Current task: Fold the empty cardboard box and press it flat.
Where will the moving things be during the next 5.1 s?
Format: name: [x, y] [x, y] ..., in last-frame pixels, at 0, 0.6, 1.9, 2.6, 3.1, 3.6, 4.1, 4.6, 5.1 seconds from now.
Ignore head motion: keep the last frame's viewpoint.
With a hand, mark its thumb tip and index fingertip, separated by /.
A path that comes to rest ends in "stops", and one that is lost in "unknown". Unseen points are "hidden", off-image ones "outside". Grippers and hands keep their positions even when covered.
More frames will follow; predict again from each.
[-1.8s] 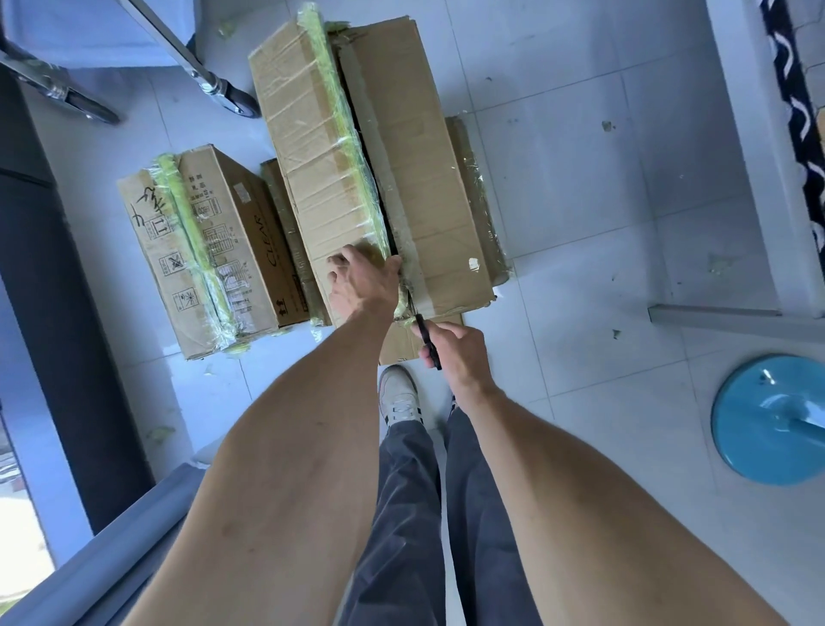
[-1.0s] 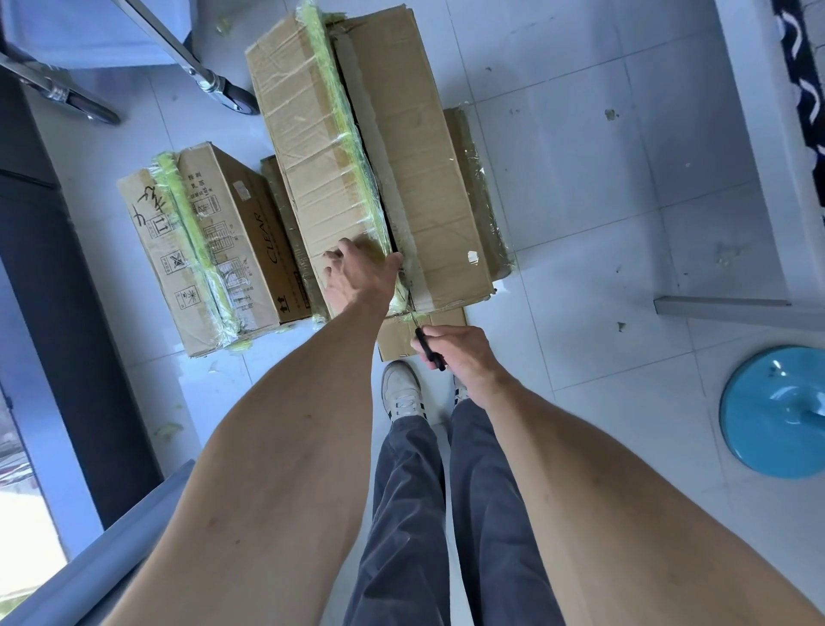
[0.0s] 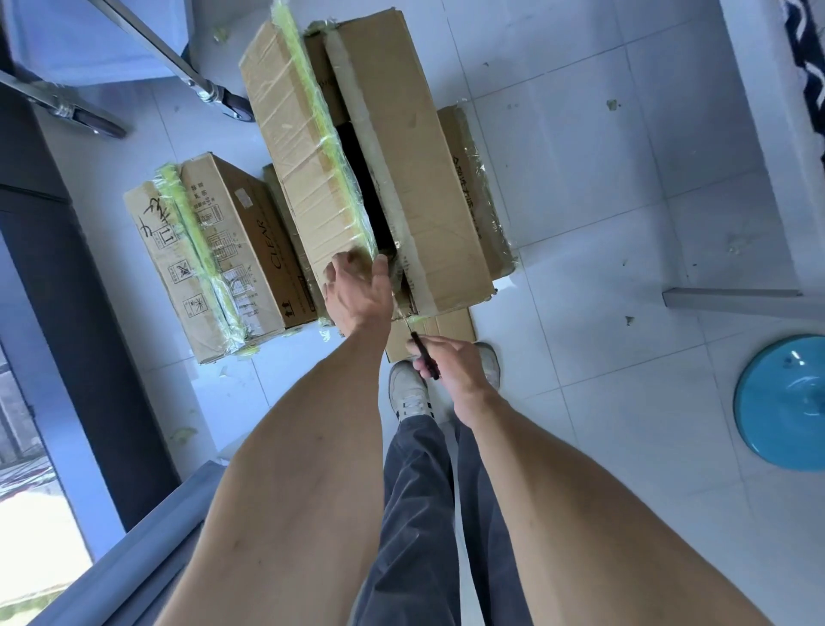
black-handled scissors: [419, 345] [408, 323] [454, 274] [414, 249] [432, 216] [567, 124] outside outside outside
left hand: [379, 255]/[352, 261] [373, 255]/[347, 262] [396, 282]/[406, 268] [342, 285]/[319, 274] [366, 231]/[363, 215] [478, 139]/[479, 132] [746, 37]/outside outside [718, 25]/[715, 5]
right hand: [410, 349]/[406, 347] [406, 327]/[399, 329] [453, 294]/[466, 282] [433, 267]/[436, 263] [444, 234]/[448, 231] [575, 156]/[564, 161] outside outside [773, 103]/[770, 97]

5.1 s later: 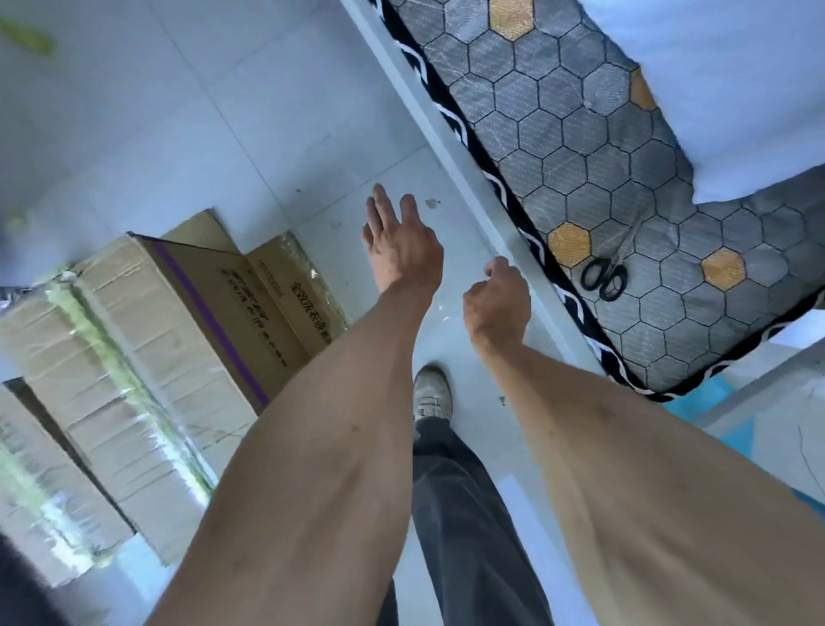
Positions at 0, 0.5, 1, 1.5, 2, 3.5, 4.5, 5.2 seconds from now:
large cardboard box with purple stripe: [161, 374] [161, 374] [166, 380] [148, 405] [173, 384] [183, 394] [173, 409] [157, 404]
left hand: [412, 229]/[408, 205] [192, 431]/[135, 427] [103, 496]/[69, 478] [39, 541]/[52, 494] [154, 556]/[152, 529] [192, 541]/[200, 525] [190, 553]/[189, 545] [104, 567]/[83, 560]
right hand: [488, 286]/[490, 273] [258, 432]/[248, 423] [182, 498]/[194, 436] [168, 506]/[134, 477] [266, 494]/[276, 464] [253, 514]/[261, 499] [227, 563]/[222, 538] [207, 533]/[202, 525]

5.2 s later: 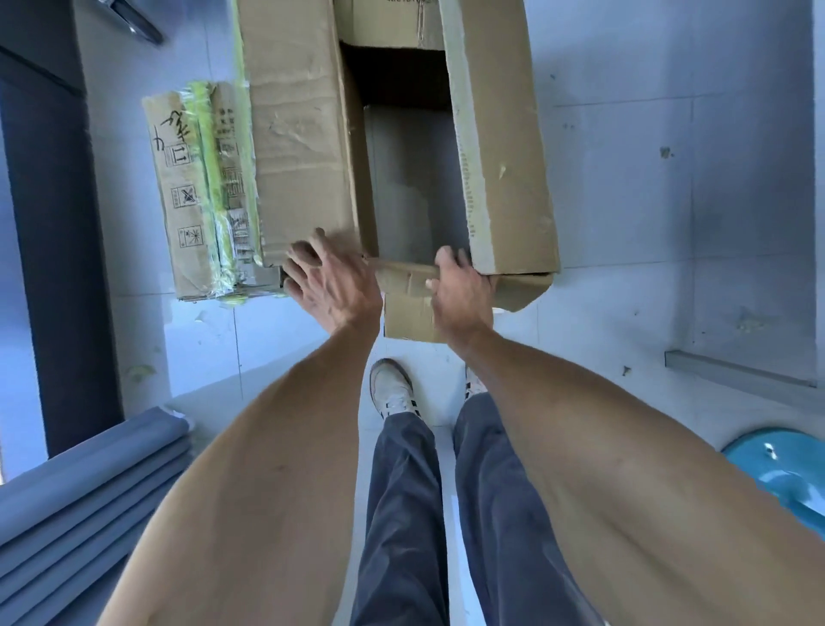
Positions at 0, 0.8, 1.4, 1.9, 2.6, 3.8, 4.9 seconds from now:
large cardboard box with purple stripe: [406, 161] [450, 198] [446, 259] [452, 231] [436, 310] [398, 290] [407, 311]
left hand: [341, 254]/[319, 240] [444, 270]/[460, 200] [483, 346]/[486, 315] [477, 315]/[483, 278] [413, 409]/[420, 385] [580, 175]/[568, 169] [530, 241]/[520, 237]
right hand: [436, 283]/[440, 270] [563, 282]/[545, 292] [562, 366]/[560, 365] [535, 337]/[524, 305] [496, 357]/[501, 342] [624, 174]/[619, 179] [552, 295]/[550, 301]

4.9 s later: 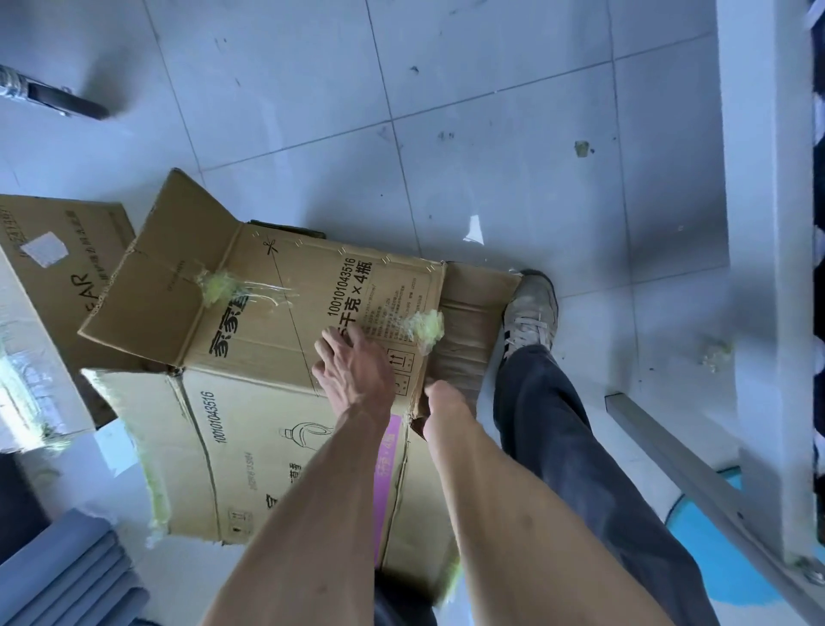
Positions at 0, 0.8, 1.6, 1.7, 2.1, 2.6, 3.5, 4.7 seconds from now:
large cardboard box with purple stripe: [303, 381] [325, 374] [334, 379] stops
left hand: [364, 349]/[357, 339] [300, 478]/[303, 439] [310, 587]/[311, 548] [281, 600]/[278, 552] [252, 458]/[255, 407] [304, 198]/[292, 172] outside [71, 369]/[101, 383]
right hand: [420, 394]/[419, 400] [417, 459]/[443, 436] [404, 565]/[410, 538] [392, 582]/[398, 543] [404, 460]/[411, 426] [458, 122]/[456, 93] outside outside/[1, 285]

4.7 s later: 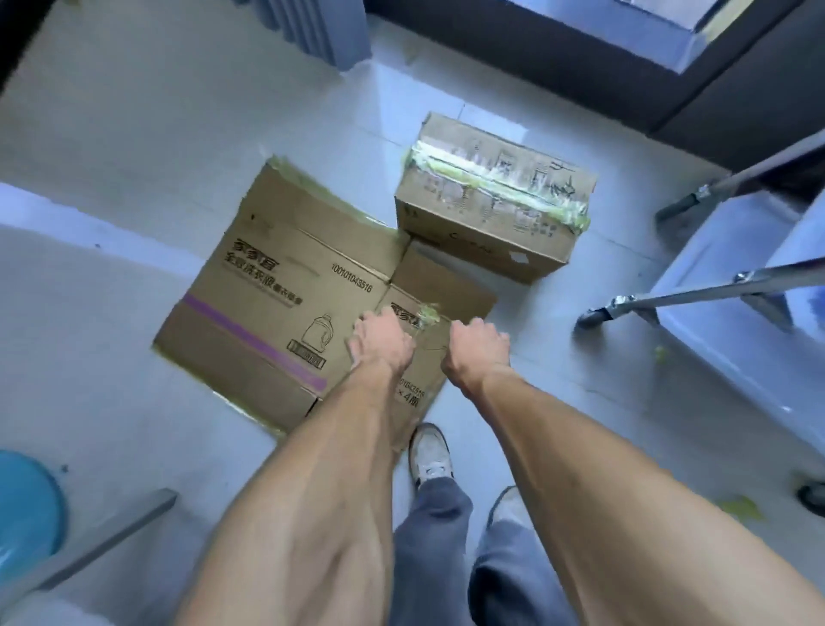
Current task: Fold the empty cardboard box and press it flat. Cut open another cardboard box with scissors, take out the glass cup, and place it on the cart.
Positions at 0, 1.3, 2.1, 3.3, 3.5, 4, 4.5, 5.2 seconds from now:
large cardboard box with purple stripe: [316, 316] hidden [231, 239] [183, 197] stops

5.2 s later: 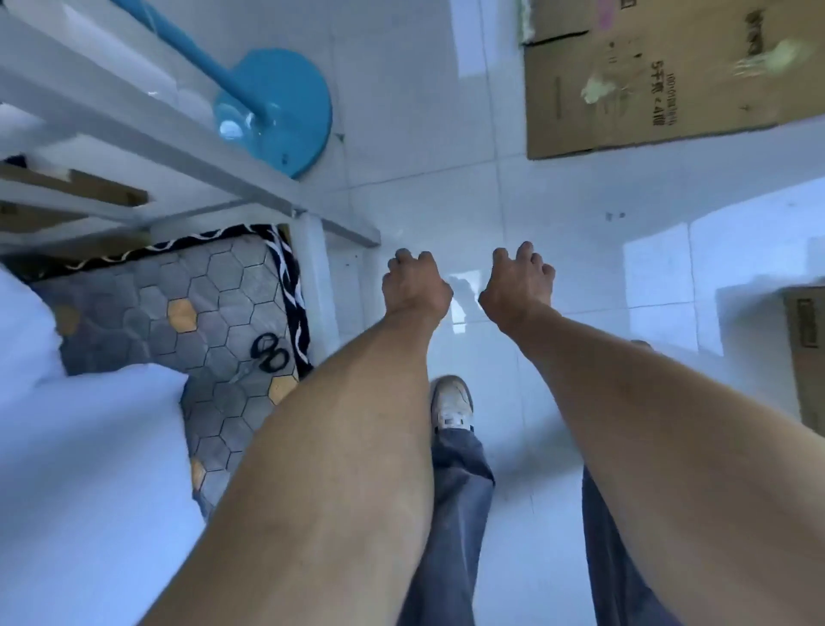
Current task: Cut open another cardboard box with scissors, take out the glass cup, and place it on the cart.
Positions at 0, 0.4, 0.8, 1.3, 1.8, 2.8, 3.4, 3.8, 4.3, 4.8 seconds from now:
black-handled scissors: [262, 358] [262, 358] [250, 359] [464, 270] outside outside outside outside outside outside
left hand: [432, 280]/[423, 268] [300, 333]/[249, 309] [289, 344]/[254, 329] [448, 229]/[435, 211] outside outside outside outside outside outside
right hand: [501, 290]/[505, 265] [363, 311]/[362, 288] [394, 324]/[398, 304] [501, 292]/[507, 283] outside outside outside outside outside outside

